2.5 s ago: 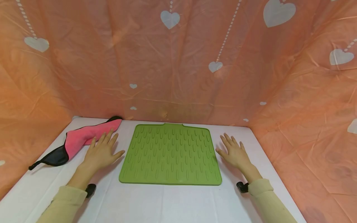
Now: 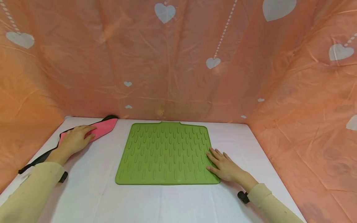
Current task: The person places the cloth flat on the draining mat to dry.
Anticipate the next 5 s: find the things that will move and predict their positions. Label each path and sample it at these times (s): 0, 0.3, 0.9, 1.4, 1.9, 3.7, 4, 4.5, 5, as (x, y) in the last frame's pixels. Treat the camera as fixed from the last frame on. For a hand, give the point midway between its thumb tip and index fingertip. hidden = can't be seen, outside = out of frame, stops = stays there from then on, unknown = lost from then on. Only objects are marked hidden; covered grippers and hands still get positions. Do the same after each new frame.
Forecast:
pink cloth with black trim: (74, 136) (75, 136) (87, 140) (93, 136) (114, 132) (155, 146) (156, 146) (156, 147) (153, 145)
left hand: (92, 132) (93, 132) (91, 129) (97, 121) (118, 116) (159, 135) (159, 134) (153, 139) (144, 163)

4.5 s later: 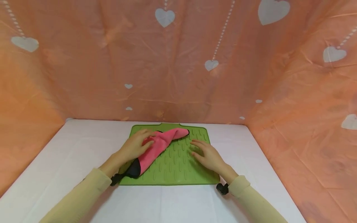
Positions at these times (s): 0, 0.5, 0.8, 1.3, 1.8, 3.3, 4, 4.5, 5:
left hand: (153, 140) (145, 163) (143, 170) (141, 172) (143, 163) (135, 155) (135, 165) stops
right hand: (189, 148) (166, 147) (160, 150) (158, 150) (162, 143) (159, 140) (148, 158) (147, 158) (149, 154)

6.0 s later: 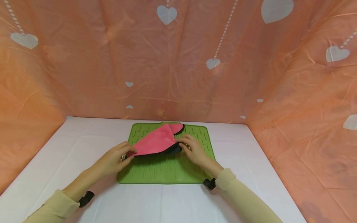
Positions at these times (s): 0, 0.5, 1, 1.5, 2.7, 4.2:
pink cloth with black trim: (159, 141) (163, 149) (161, 154) (161, 155) (165, 155) (161, 158)
left hand: (132, 156) (139, 171) (140, 174) (142, 154) (139, 158) (142, 158)
right hand: (175, 143) (184, 160) (181, 167) (185, 157) (203, 158) (170, 147)

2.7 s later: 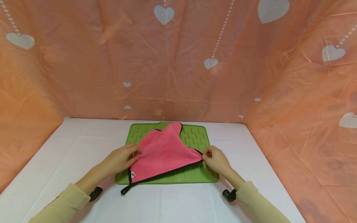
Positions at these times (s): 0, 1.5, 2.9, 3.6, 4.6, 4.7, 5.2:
left hand: (138, 158) (140, 159) (141, 159) (141, 158) (145, 136) stops
right hand: (202, 158) (168, 147) (180, 149) (197, 147) (186, 130) (184, 128) (179, 129)

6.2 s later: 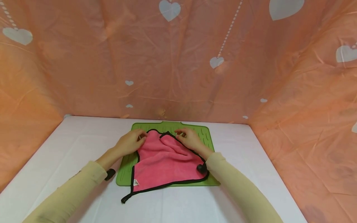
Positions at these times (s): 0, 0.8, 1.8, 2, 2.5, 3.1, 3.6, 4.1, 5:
pink cloth with black trim: (166, 161) (166, 160) (170, 153) stops
left hand: (145, 138) (141, 139) (142, 128) (143, 130) (143, 130) (143, 129) (142, 134) (146, 152) (146, 175)
right hand: (173, 135) (174, 134) (200, 128) (199, 131) (197, 131) (195, 132) (196, 139) (194, 157) (201, 180)

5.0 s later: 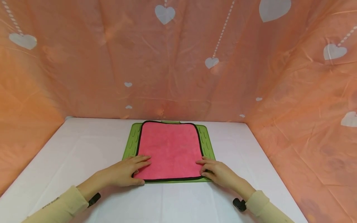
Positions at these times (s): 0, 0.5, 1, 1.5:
left hand: (146, 173) (147, 172) (151, 164) unknown

